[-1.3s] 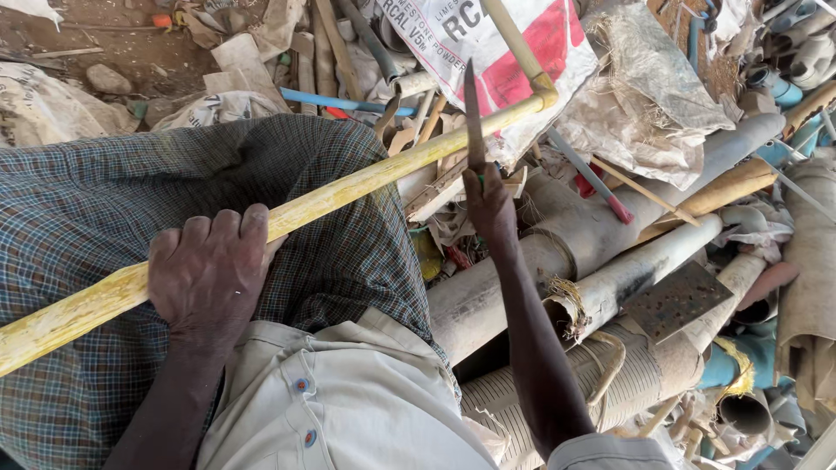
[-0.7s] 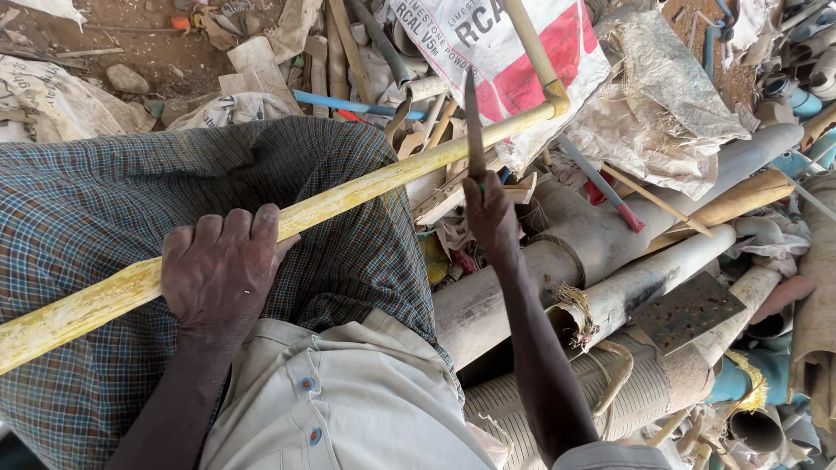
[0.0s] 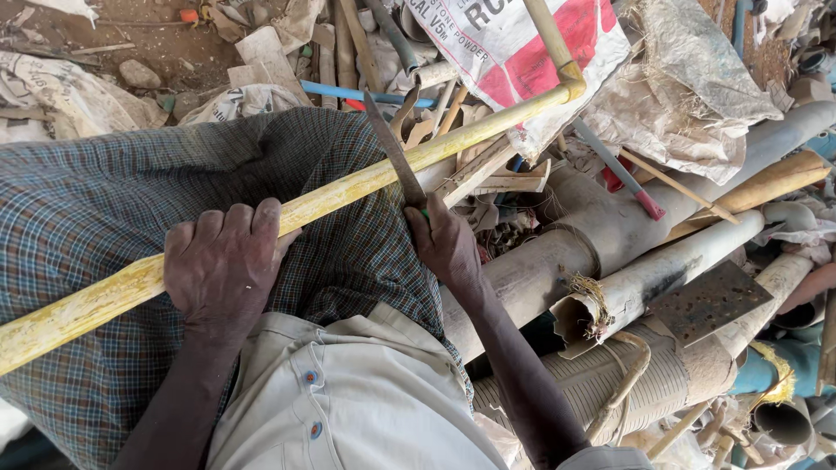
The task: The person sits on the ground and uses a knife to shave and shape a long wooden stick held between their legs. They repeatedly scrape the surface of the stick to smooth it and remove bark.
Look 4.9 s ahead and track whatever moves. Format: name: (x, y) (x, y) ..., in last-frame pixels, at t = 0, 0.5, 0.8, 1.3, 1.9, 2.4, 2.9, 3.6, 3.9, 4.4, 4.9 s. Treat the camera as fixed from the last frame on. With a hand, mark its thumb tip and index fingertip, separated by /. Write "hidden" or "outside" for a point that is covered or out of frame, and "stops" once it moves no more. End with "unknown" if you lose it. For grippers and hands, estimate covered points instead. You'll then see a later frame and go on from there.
knife with green handle: (400, 163) (469, 128) (416, 158) (473, 122) (411, 170) (400, 180) (440, 161) (411, 160) (458, 128) (426, 146) (426, 146)
right hand: (418, 204)/(426, 211) (467, 172)/(467, 182) (434, 191)/(435, 197) (459, 174)/(459, 186) (430, 205)/(436, 213) (428, 218)/(437, 223) (447, 196)/(452, 206) (421, 196)/(428, 200) (442, 174)/(449, 184) (439, 184)/(442, 191) (435, 181)/(437, 187)

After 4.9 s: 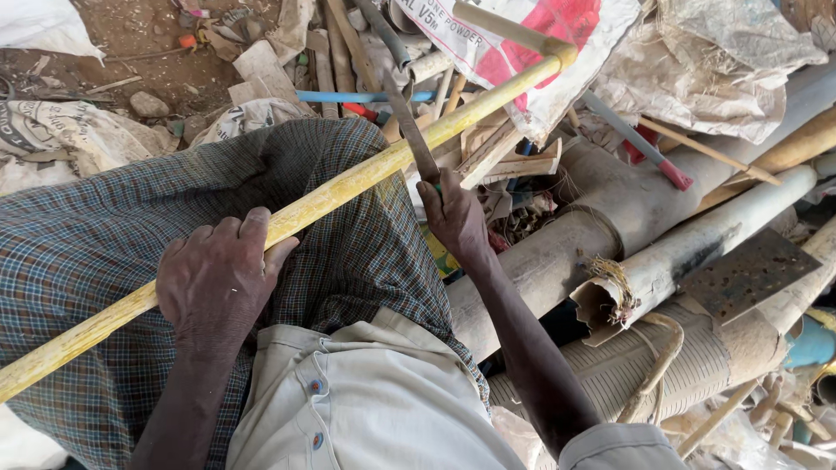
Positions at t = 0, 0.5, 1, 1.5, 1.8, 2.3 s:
knife with green handle: (415, 142) (474, 94) (470, 96) (423, 121) (458, 90) (417, 120)
right hand: (429, 176)/(433, 182) (460, 150)/(460, 161) (459, 146)/(461, 155) (446, 154)/(454, 161) (457, 143)/(463, 151) (440, 159)/(451, 162)

